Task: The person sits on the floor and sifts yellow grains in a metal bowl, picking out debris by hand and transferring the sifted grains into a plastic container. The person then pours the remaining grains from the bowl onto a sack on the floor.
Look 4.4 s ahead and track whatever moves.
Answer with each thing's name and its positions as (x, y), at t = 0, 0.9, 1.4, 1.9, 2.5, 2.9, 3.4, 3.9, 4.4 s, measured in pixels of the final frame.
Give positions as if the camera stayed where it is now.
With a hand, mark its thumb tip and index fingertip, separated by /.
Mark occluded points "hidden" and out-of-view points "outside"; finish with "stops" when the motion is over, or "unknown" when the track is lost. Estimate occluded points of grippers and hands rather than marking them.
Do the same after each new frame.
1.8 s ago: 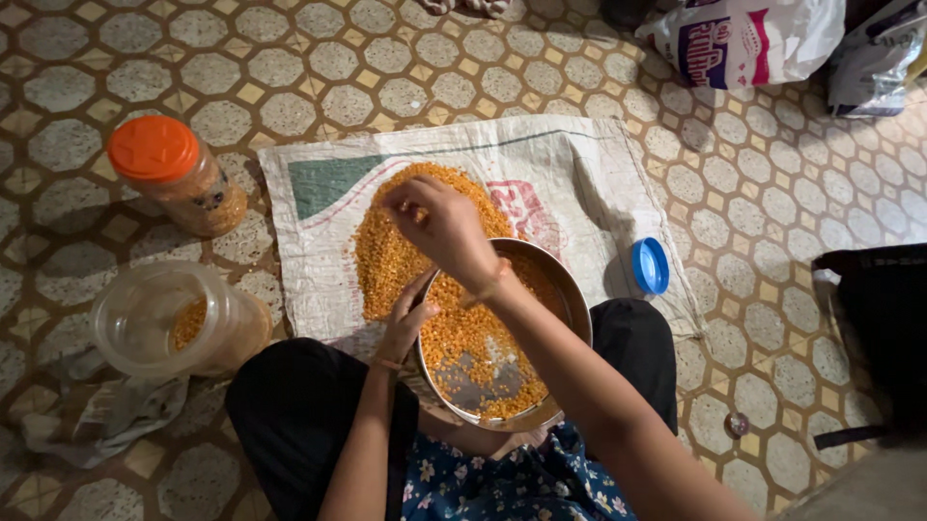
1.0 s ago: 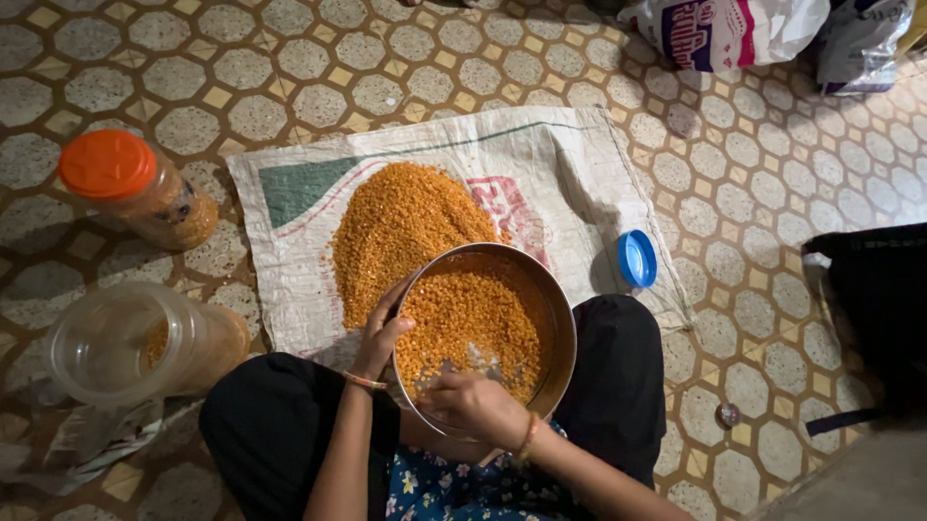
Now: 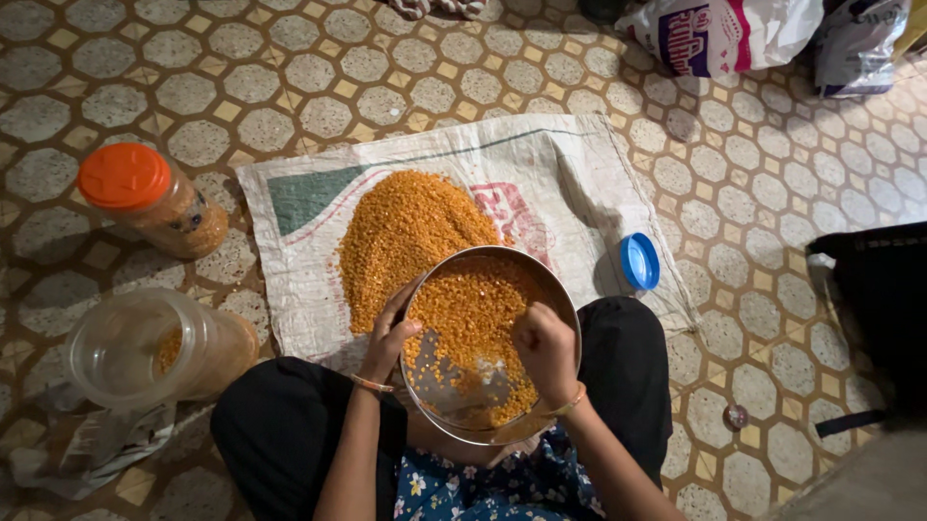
right hand: (518, 327)/(528, 332) (477, 364)/(466, 321) (474, 358)/(473, 319) (483, 358)/(488, 314) (469, 296)/(499, 258) (436, 387)/(419, 366) (461, 318)/(461, 280) (451, 345)/(443, 322) (447, 339)/(444, 315)

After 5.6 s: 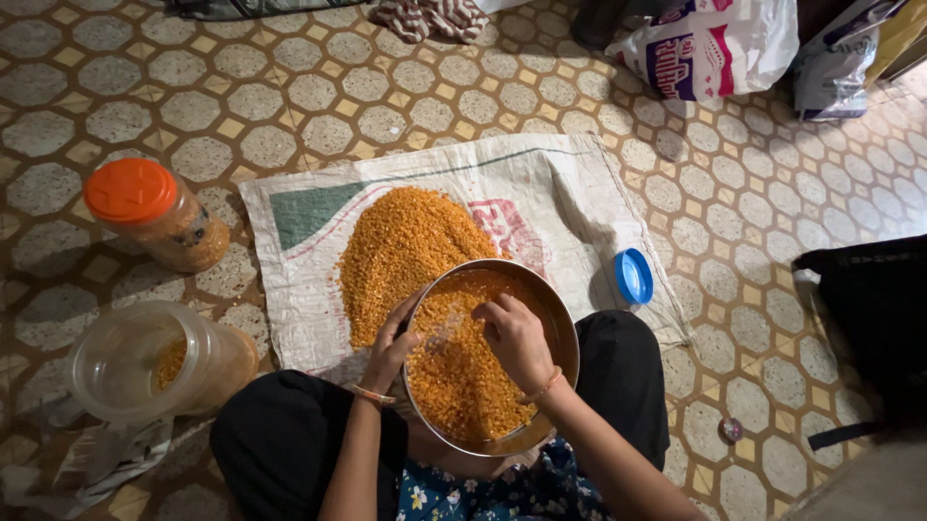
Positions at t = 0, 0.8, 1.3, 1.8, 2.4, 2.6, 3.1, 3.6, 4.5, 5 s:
right hand: (485, 327)/(478, 314) (453, 328)/(460, 320) (455, 328)/(465, 322) (416, 291)/(419, 282) (434, 269)/(428, 263) (446, 308)/(436, 302) (507, 305)/(493, 286) (449, 320)/(452, 312) (487, 337)/(490, 328) (468, 351)/(469, 340)

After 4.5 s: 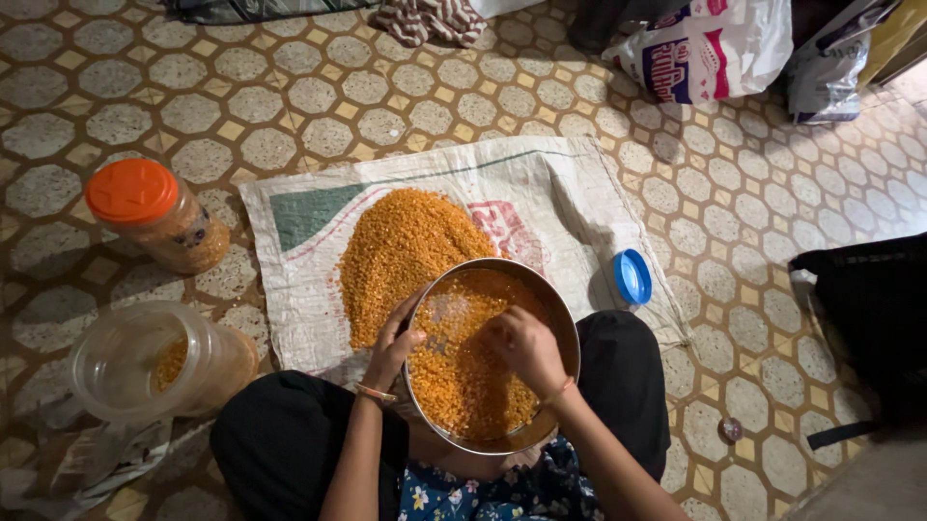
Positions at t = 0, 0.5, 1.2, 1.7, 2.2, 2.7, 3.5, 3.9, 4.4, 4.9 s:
right hand: (486, 337)/(490, 328) (468, 350)/(469, 339) (455, 351)/(464, 344) (468, 343)/(477, 341) (401, 298)/(399, 290) (387, 263)/(380, 256) (483, 311)/(481, 302) (473, 307)/(474, 299) (490, 311)/(487, 299) (474, 310)/(475, 305)

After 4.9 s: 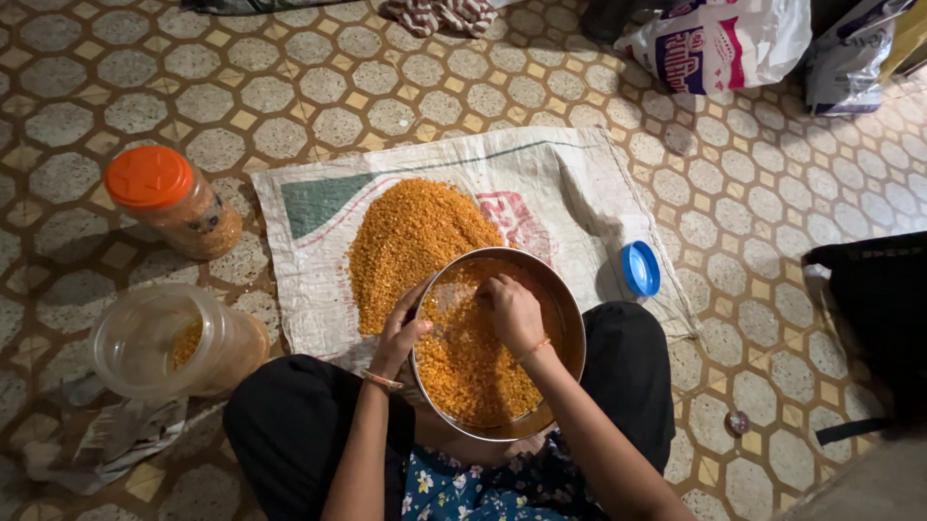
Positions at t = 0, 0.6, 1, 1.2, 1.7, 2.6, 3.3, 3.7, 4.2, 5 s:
left hand: (427, 327)/(432, 279) (428, 325)/(431, 279) (429, 330)/(434, 285) (431, 329)/(429, 291) (435, 323)/(439, 311) (428, 323)/(433, 283) stops
right hand: (482, 300)/(484, 295) (506, 293)/(519, 296) (478, 286)/(474, 277) (409, 286)/(411, 277) (294, 247)/(290, 246) (448, 332)/(437, 320) (438, 336)/(441, 330) (499, 305)/(501, 285) (470, 297)/(481, 265) (504, 344)/(504, 342)

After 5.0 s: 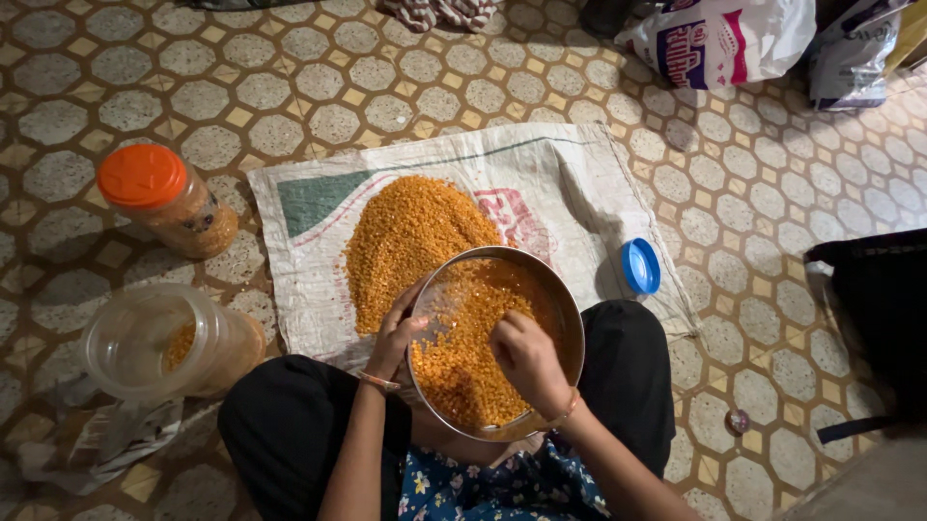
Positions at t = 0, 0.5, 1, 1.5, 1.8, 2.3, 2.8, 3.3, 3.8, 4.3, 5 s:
left hand: (423, 321)/(427, 280) (423, 323)/(426, 279) (423, 324)/(426, 278) (424, 323)/(428, 284) (423, 318)/(422, 302) (428, 320)/(429, 286) (420, 326)/(424, 282) (423, 325)/(427, 280) stops
right hand: (497, 344)/(497, 343) (458, 358)/(457, 351) (420, 370)/(424, 362) (428, 299)/(433, 291) (363, 298)/(364, 302) (382, 263)/(377, 254) (498, 314)/(499, 289) (505, 322)/(501, 314) (497, 326)/(486, 318) (491, 323)/(489, 312) (471, 314)/(477, 307)

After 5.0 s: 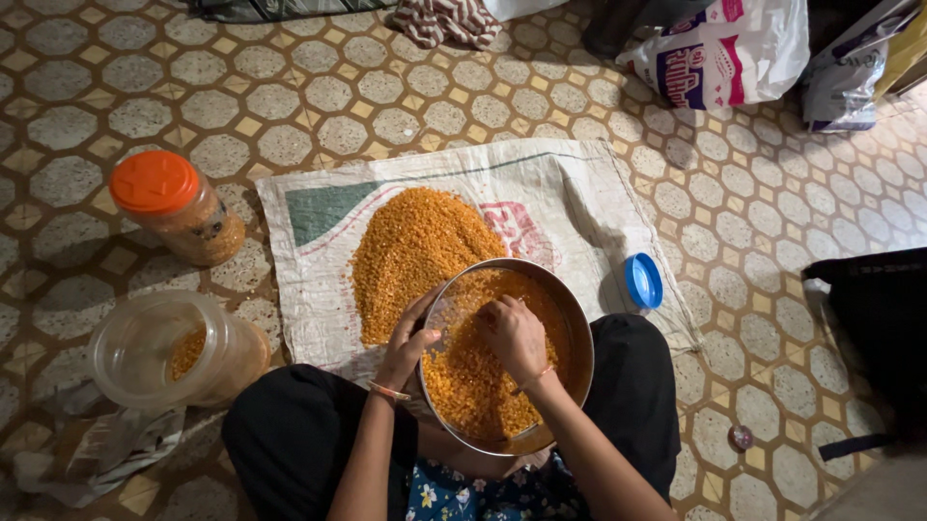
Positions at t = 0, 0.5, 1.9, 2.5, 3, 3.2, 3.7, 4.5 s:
right hand: (480, 321)/(485, 314) (519, 312)/(520, 301) (494, 322)/(494, 312) (486, 324)/(487, 319) (498, 339)/(520, 308) (471, 381)/(471, 354) (461, 363)/(465, 316) (508, 360)/(509, 351)

